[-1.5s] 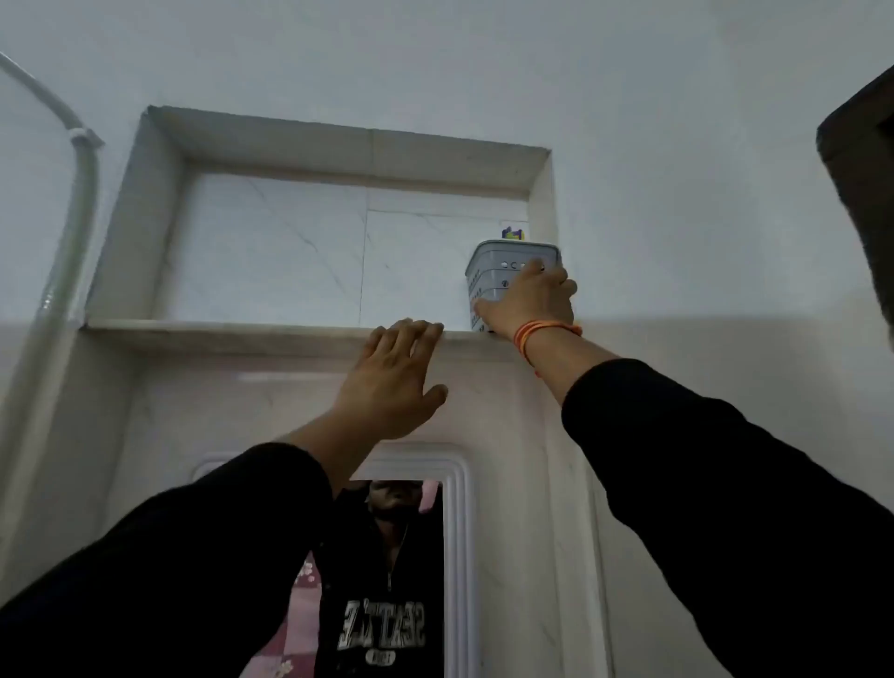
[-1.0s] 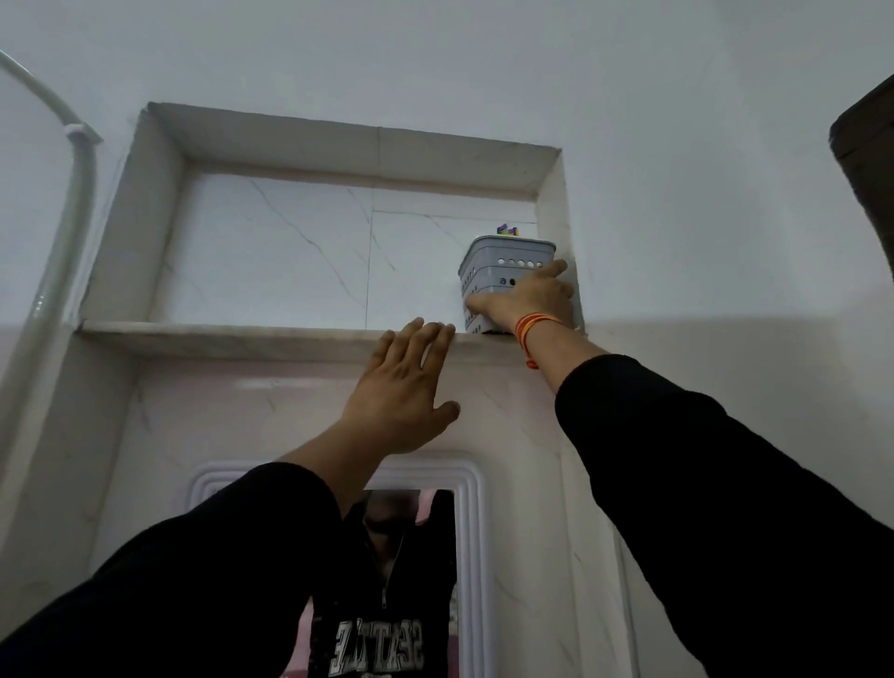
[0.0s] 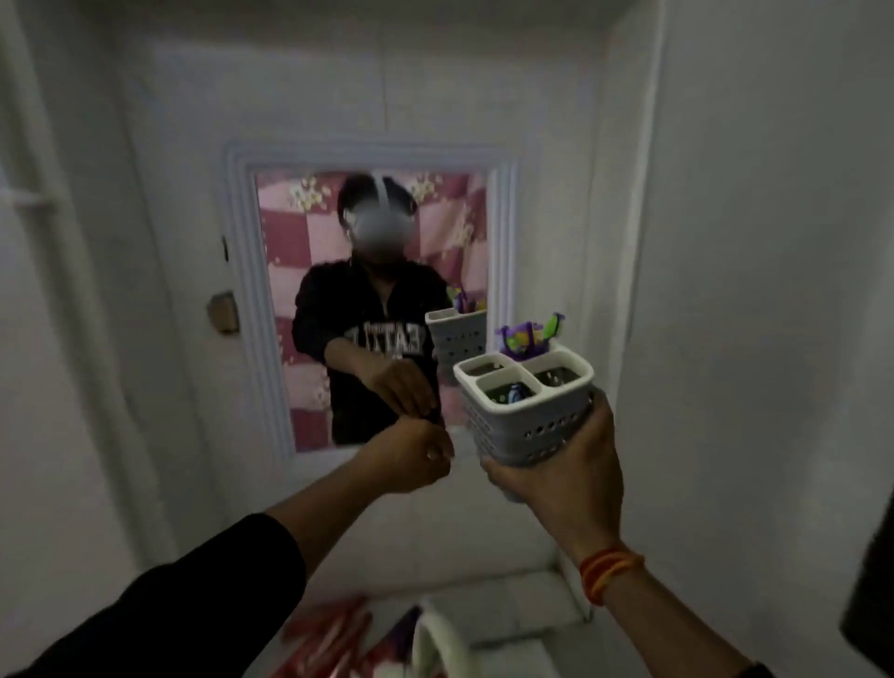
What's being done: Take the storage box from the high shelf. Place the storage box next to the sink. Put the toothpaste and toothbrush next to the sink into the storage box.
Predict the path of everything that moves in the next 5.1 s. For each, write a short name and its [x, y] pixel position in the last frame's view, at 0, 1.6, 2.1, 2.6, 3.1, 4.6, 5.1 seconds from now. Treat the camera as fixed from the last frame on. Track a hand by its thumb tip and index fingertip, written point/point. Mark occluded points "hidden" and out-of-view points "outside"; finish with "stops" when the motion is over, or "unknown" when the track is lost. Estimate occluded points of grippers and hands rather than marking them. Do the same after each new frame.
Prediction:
grey four-compartment storage box: [525, 405] [524, 656] [513, 665] [516, 658] [514, 649] [521, 651] [519, 664]
small red toothpaste tube: hidden [470, 623] [529, 627] [542, 654] [530, 640] [541, 639] hidden
red and blue white-capped tube: hidden [406, 626] [402, 632] [398, 639] [430, 592] [464, 568] [550, 589]
left hand: [440, 464]/[449, 457] [466, 607]/[467, 595] [534, 625]/[521, 591] [434, 594]/[420, 589] [440, 616]/[430, 589] [454, 548]/[456, 540] [534, 561]/[537, 545]
right hand: [480, 467]/[573, 385] outside/[557, 656] outside/[541, 658] outside/[537, 649] outside/[524, 647] outside/[542, 643] outside/[542, 639]

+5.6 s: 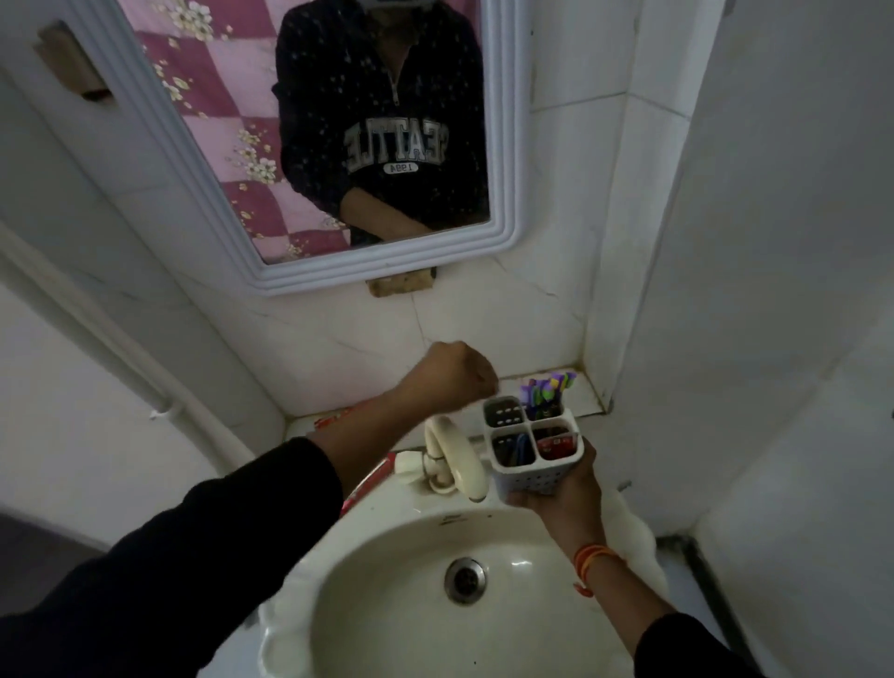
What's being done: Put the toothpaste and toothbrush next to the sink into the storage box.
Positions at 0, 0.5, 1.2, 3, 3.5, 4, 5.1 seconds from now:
slim red toothpaste tube: [369, 484] [366, 484] [422, 391] [496, 450] [497, 458] stops
large red toothpaste tube: [342, 445] [342, 445] [342, 445] hidden [332, 465] [368, 428] [491, 417]
thin red-orange tube: [332, 417] [332, 417] [332, 417] [332, 417] [332, 417] [332, 417] [370, 404]
left hand: [484, 393]/[487, 390] [383, 463]/[378, 430] [434, 392]/[427, 372] [504, 435]/[503, 423] [362, 436]/[368, 406] [391, 434]/[392, 413] [357, 436]/[380, 401]
right hand: [508, 494]/[555, 443] [502, 493]/[548, 446] [551, 444]/[535, 439] [506, 477]/[544, 439] [501, 468]/[530, 451] [520, 451]/[537, 449] [536, 459]/[538, 437]

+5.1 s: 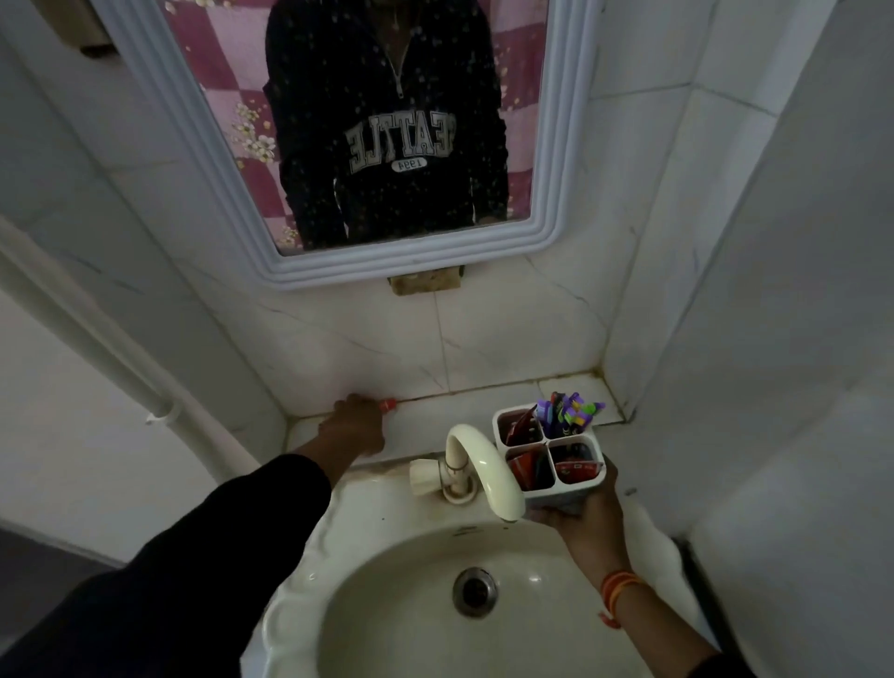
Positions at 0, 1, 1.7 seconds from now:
grey four-compartment storage box: [549, 457] [549, 460] [579, 379]
red and blue white-capped tube: [576, 471] [576, 472] [605, 375]
slim red toothpaste tube: [522, 470] [521, 468] [558, 375]
large red toothpaste tube: [520, 428] [520, 427] [555, 345]
thin red-orange tube: [381, 407] [526, 385] [572, 325]
left hand: [367, 440]/[390, 402] [544, 378]/[503, 398] [556, 313]/[544, 343]
right hand: [562, 472]/[567, 449] [589, 459]/[557, 451] [582, 417]/[607, 369]

